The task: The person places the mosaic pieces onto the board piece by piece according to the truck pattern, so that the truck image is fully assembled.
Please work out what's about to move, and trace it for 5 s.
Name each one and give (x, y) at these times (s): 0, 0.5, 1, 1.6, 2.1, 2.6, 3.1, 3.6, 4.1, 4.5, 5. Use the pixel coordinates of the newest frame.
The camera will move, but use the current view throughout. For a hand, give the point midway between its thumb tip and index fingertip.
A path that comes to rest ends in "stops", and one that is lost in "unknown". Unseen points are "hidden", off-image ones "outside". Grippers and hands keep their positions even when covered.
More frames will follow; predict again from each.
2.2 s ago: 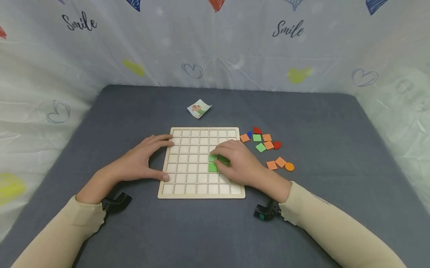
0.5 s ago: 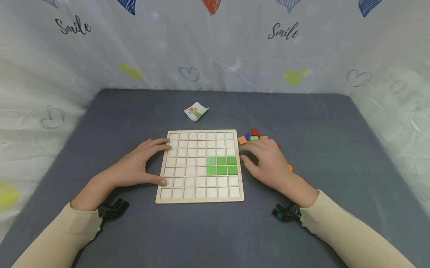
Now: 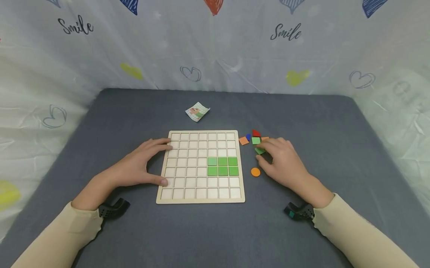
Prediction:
light green square tile: (259, 150) (262, 153) (262, 154) (259, 152) (249, 159) (237, 163) (216, 165) (204, 162) stops
right hand: (256, 153) (259, 153) (259, 154) (256, 153) (245, 159) (233, 164) (212, 166) (200, 163) (198, 163) (199, 163) (204, 161)

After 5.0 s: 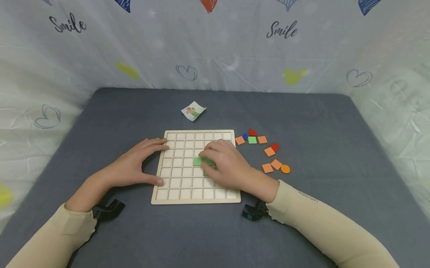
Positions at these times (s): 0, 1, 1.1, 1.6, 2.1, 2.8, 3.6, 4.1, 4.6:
light green square tile: (252, 140) hidden hidden (252, 141) (252, 144) (249, 144) (232, 154) (215, 165) (201, 170)
right hand: (199, 161) (238, 148) (244, 146) (250, 142) (249, 145) (248, 145) (231, 156) (214, 166) (199, 171)

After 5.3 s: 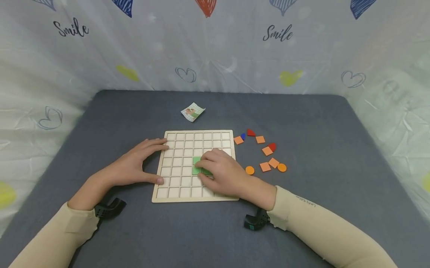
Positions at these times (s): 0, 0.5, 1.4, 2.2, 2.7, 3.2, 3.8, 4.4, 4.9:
orange square tile: (265, 167) (265, 167) (265, 167) (265, 167) (265, 167) (265, 167) (264, 168) (262, 167) (254, 166)
right hand: (195, 172) (198, 171) (221, 168) (247, 165) (261, 166) (263, 168) (261, 170) (261, 169) (252, 169)

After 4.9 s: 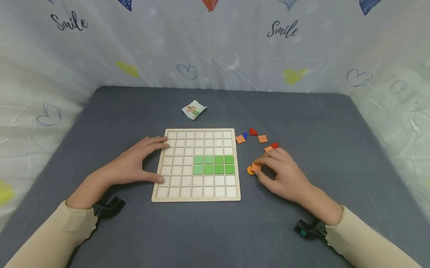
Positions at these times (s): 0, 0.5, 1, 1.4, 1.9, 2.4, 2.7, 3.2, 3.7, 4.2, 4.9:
orange square tile: (256, 167) (241, 169) (219, 170) (202, 172) (188, 170) stops
right hand: (254, 169) (238, 171) (215, 173) (200, 174) (186, 172) (184, 171) (184, 172) (189, 171) (208, 155) (231, 143) (239, 141)

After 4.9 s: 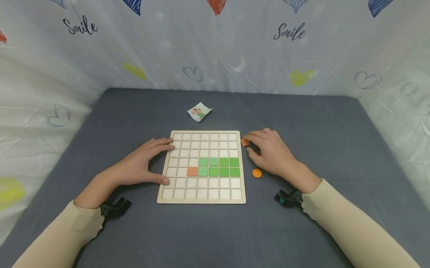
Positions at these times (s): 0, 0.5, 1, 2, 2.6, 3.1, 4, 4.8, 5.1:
orange square tile: (245, 142) (246, 143) (246, 143) (231, 151) (213, 161) (198, 163) (193, 161) stops
right hand: (244, 144) (244, 144) (245, 144) (230, 152) (212, 163) (197, 165) (191, 163) stops

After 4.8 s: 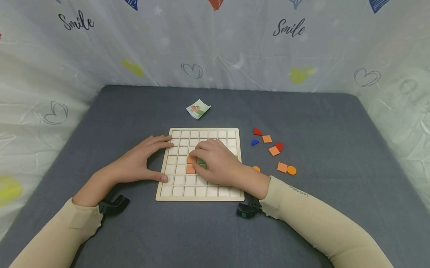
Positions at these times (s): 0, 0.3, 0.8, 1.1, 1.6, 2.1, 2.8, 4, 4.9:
orange square tile: (267, 138) (267, 138) (267, 138) (267, 138) hidden hidden (266, 140) (256, 142) (229, 153)
right hand: (190, 162) (191, 162) (200, 158) (213, 156) (238, 147) (256, 142) (263, 141) (256, 144) (227, 155)

